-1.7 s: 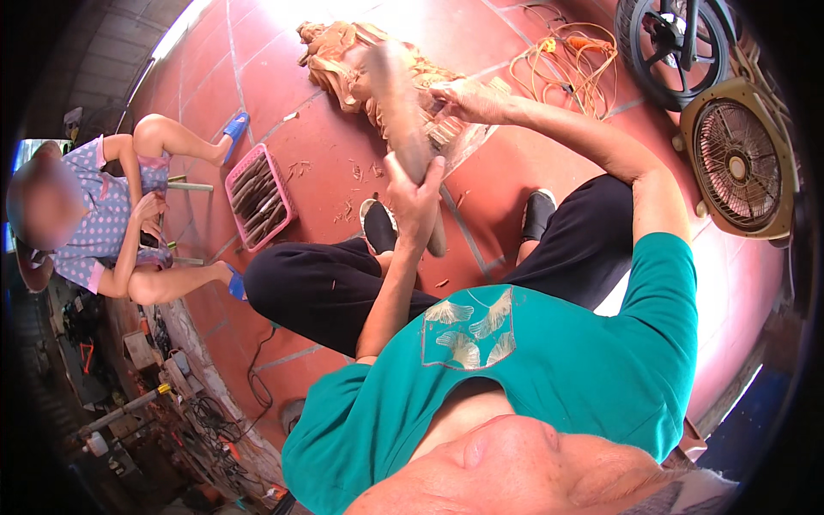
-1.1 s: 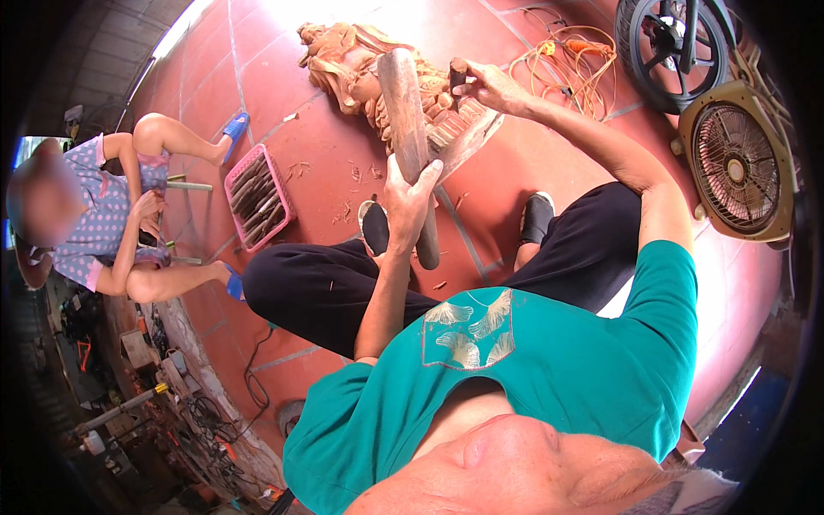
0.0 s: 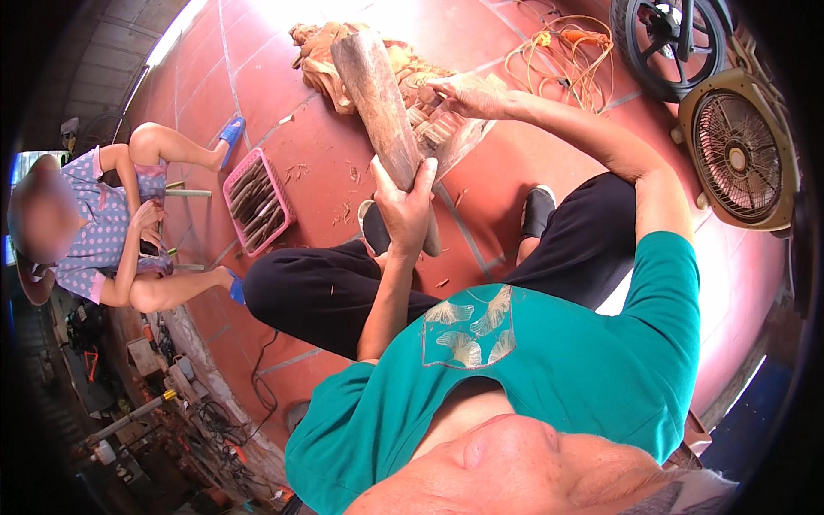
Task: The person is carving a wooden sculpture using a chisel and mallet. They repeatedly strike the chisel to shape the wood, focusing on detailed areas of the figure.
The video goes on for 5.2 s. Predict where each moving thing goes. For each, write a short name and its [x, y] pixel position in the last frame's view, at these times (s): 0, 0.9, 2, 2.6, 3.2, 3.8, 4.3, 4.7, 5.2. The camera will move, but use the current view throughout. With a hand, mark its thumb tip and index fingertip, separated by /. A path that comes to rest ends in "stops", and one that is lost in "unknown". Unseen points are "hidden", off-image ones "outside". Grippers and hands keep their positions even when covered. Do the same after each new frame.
wooden club mallet: [391, 135] [394, 147] [412, 142] [399, 151] [395, 157] [403, 146] [414, 144] [431, 137] [440, 137]
dark-handled chisel: [435, 98] [423, 110] [431, 102] [417, 115] [404, 116] [440, 98] [436, 104] [450, 105] [466, 106]
left hand: [431, 159]/[402, 149] [421, 156]/[407, 154] [437, 165]/[415, 158] [427, 162]/[414, 160] [416, 157]/[409, 161] [432, 160]/[417, 156] [443, 166]/[422, 157] [446, 171]/[426, 150] [460, 167]/[426, 152]
right hand: [445, 104]/[423, 93] [424, 114]/[424, 113] [431, 118]/[410, 107] [430, 121]/[421, 112] [416, 123]/[399, 118] [453, 107]/[428, 94] [447, 116]/[419, 95] [455, 114]/[448, 111] [464, 106]/[452, 103]

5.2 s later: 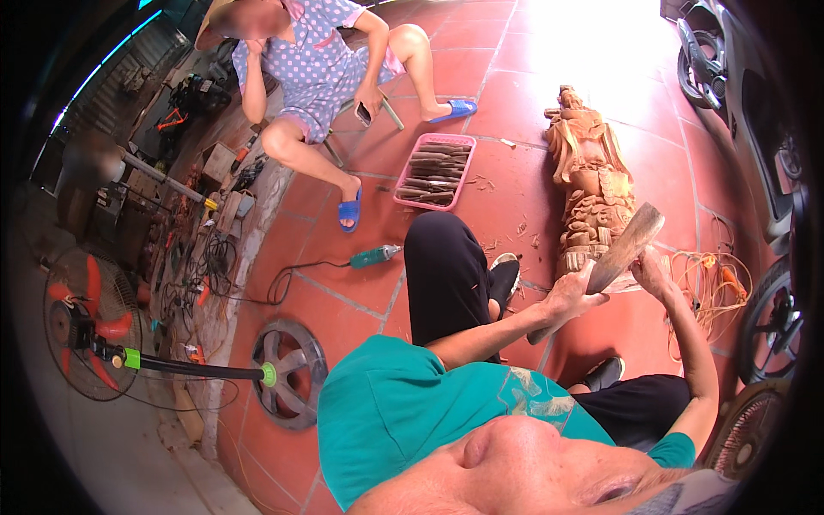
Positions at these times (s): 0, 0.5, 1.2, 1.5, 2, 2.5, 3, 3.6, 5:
wooden club mallet: [610, 265] [611, 266] [600, 259] [589, 248] [595, 253] [587, 236] [587, 241] [620, 210] [661, 237]
dark-handled chisel: [635, 261] [635, 259] [632, 243] [625, 243] [616, 243] [590, 237] [665, 234] [659, 262] [648, 262]
left hand: [604, 297]/[592, 266] [602, 297]/[590, 264] [602, 288]/[599, 273] [596, 275]/[587, 264] [597, 280]/[590, 271] [596, 259]/[587, 254] [597, 265]/[591, 257] [619, 242]/[617, 219] [641, 248]/[669, 221]
right hand: [634, 260]/[629, 251] [631, 260]/[628, 255] [623, 252]/[630, 245] [617, 255]/[627, 249] [609, 258]/[616, 244] [589, 256]/[590, 255] [654, 226]/[664, 232] [660, 254]/[664, 253] [649, 246]/[657, 250]

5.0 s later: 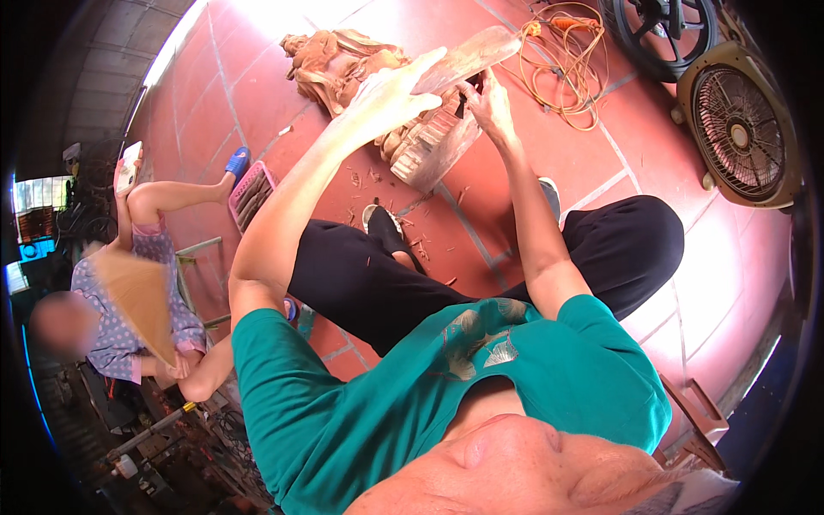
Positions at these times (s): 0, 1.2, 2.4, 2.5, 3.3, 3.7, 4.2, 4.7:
wooden club mallet: [444, 71] [430, 61] [426, 69] [425, 67] [431, 68] [425, 69] [413, 63] [416, 42]
dark-handled chisel: [469, 93] [483, 87] [478, 83] [480, 84] [469, 78] [457, 82] [469, 75] [461, 72]
left hand: [436, 100]/[438, 49] [429, 87]/[422, 35] [428, 94]/[423, 43] [427, 92]/[420, 42] [429, 86]/[426, 35] [427, 90]/[422, 42] [421, 88]/[409, 38] [434, 68]/[413, 23]
right hand: [454, 82]/[467, 74] [478, 76]/[484, 78] [466, 76]/[476, 74] [470, 77]/[479, 75] [452, 77]/[470, 65] [444, 80]/[460, 66] [462, 70]/[474, 63] [450, 72]/[465, 60]

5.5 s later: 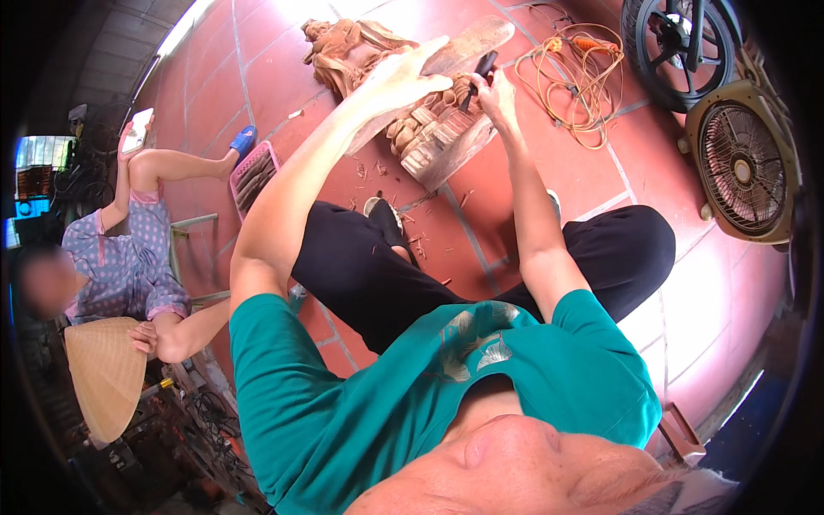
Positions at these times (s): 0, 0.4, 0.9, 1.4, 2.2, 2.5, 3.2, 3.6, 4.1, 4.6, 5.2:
wooden club mallet: [440, 64] [408, 69] [441, 66] [437, 62] [438, 61] [444, 73] [453, 50] [451, 64] [423, 83] [420, 111] [422, 106]
dark-handled chisel: [478, 77] [484, 81] [470, 81] [480, 75] [485, 79] [476, 83] [480, 79] [489, 78] [498, 84] stops
left hand: [446, 84]/[441, 40] [420, 87]/[409, 42] [442, 85]/[440, 38] [446, 82]/[436, 38] [449, 85]/[436, 33] [449, 90]/[444, 42] [468, 71]/[455, 21] [454, 87]/[447, 41] [426, 103]/[419, 62] [414, 136]/[416, 88] [410, 141]/[416, 86]
right hand: [471, 74]/[483, 69] [476, 80]/[485, 71] [461, 81]/[474, 67] [468, 76]/[481, 66] [477, 81]/[488, 69] [467, 82]/[481, 69] [468, 83]/[482, 70] [479, 77]/[489, 76] [492, 84]/[504, 76] [497, 79]/[506, 69] [495, 78]/[503, 68]

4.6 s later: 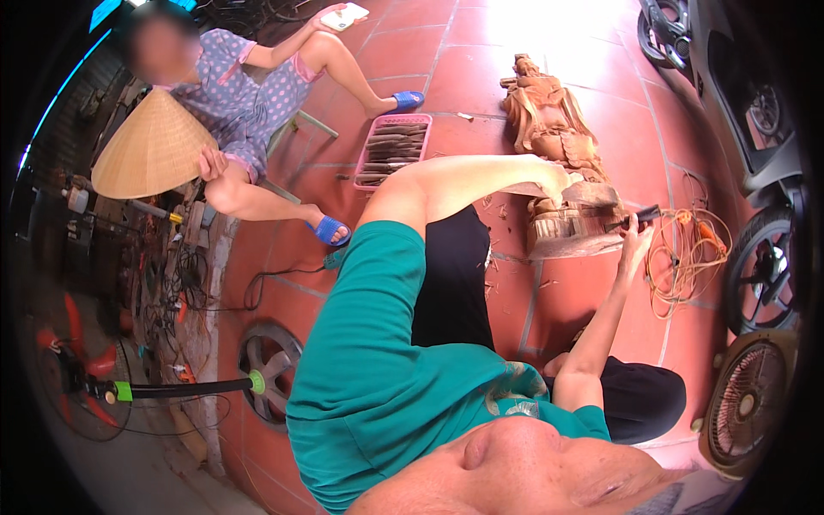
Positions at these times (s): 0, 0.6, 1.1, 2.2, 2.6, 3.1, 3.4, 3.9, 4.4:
dark-handled chisel: [637, 218] [638, 218] [659, 219] [605, 213] [607, 213] [615, 215] [630, 218] [625, 231] [622, 234]
right hand: [636, 214]/[646, 212] [635, 212]/[645, 209] [660, 212]/[669, 212] [602, 213]/[606, 208] [600, 216]/[609, 207] [604, 220]/[609, 214] [613, 216]/[618, 212] [610, 235]/[613, 232] [605, 229]/[609, 227]

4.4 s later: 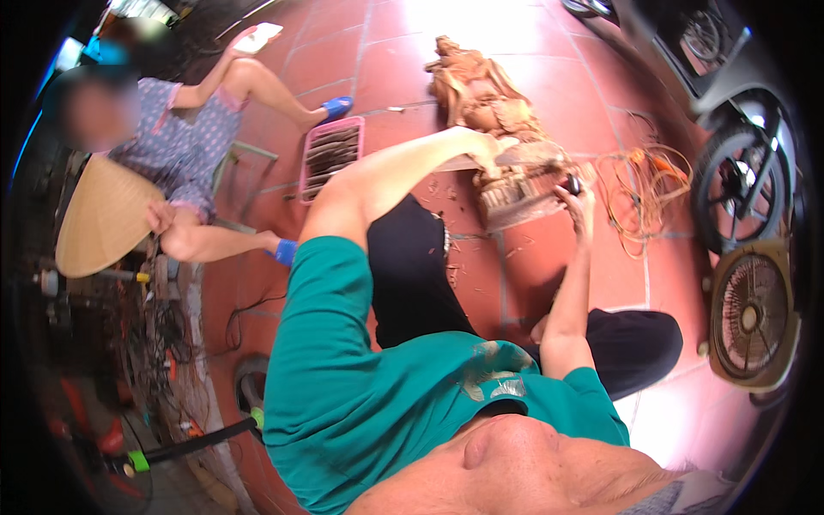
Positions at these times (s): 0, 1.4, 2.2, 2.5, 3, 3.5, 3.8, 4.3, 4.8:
dark-handled chisel: [572, 185] [557, 173] [555, 167] [557, 168] [546, 166] stops
right hand: [553, 185]/[558, 182] [547, 175]/[561, 170] [547, 170]/[558, 165] [547, 172]/[557, 166] stops

